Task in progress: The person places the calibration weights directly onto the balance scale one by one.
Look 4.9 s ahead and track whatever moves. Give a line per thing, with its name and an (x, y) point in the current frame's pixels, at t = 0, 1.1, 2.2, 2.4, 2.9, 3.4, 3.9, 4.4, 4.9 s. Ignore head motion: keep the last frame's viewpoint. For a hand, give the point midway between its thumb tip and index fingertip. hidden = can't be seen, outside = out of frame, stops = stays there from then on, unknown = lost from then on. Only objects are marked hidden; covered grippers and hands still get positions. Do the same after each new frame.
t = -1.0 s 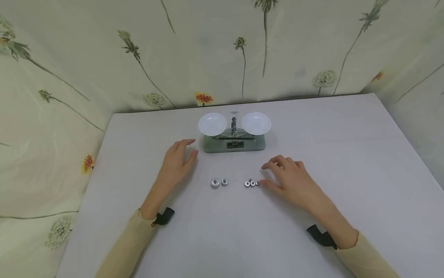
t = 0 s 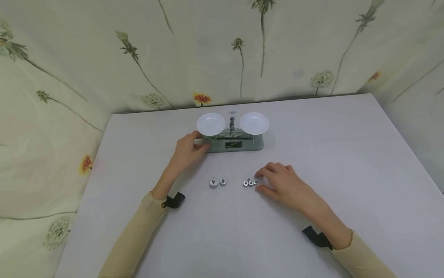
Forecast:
small silver calibration weight: (256, 182) (257, 182) (261, 162) (262, 156) (262, 141) (259, 131) (254, 125) stops
right hand: (265, 183) (265, 182) (269, 162) (269, 158) (269, 146) (267, 135) (261, 129) stops

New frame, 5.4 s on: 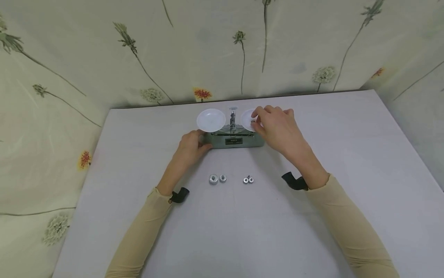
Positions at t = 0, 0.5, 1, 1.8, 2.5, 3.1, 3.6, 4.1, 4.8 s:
medium silver calibration weight: (251, 181) (251, 181) (251, 181) (251, 181) (252, 179) (255, 176) (258, 169) (260, 159) (263, 139)
right hand: (262, 123) (266, 126) (265, 141) (260, 180) (258, 181) (262, 177) (265, 172) (267, 162) (269, 144)

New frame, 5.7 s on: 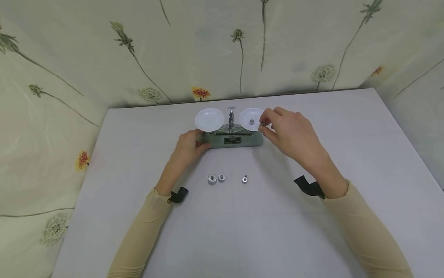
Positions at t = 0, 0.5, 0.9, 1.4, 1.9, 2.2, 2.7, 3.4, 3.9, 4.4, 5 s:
right hand: (270, 128) (269, 126) (266, 126) (265, 124) (266, 125) (266, 124) (267, 128) (265, 140) (262, 150) (258, 155) (256, 161)

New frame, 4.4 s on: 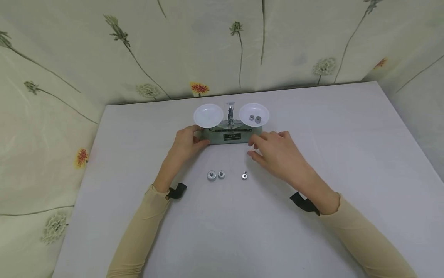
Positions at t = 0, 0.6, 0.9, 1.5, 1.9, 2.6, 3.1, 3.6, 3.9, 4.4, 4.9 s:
right hand: (258, 151) (257, 157) (256, 159) (256, 170) (256, 173) (255, 175) (255, 175) (255, 174) (255, 173) (257, 170) (259, 167)

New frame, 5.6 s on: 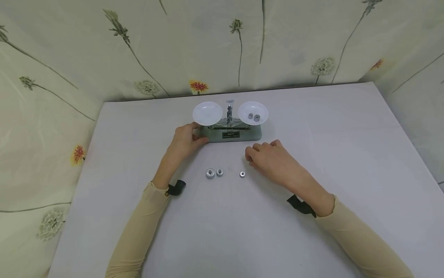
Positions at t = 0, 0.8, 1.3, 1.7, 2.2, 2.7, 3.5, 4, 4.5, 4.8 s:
tiny silver calibration weight: (250, 161) (258, 149) (262, 143) (265, 134) (266, 126) (267, 120) (263, 115) stops
right hand: (259, 161) (266, 150) (269, 145) (273, 136) (274, 128) (276, 122) (272, 117) stops

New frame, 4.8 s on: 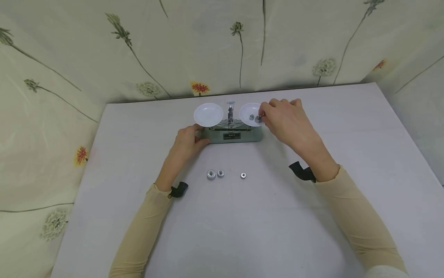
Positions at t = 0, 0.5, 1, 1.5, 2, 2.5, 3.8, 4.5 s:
right hand: (271, 118) (273, 117) (273, 127) (264, 145) (256, 160) (251, 171) (251, 176) (254, 172)

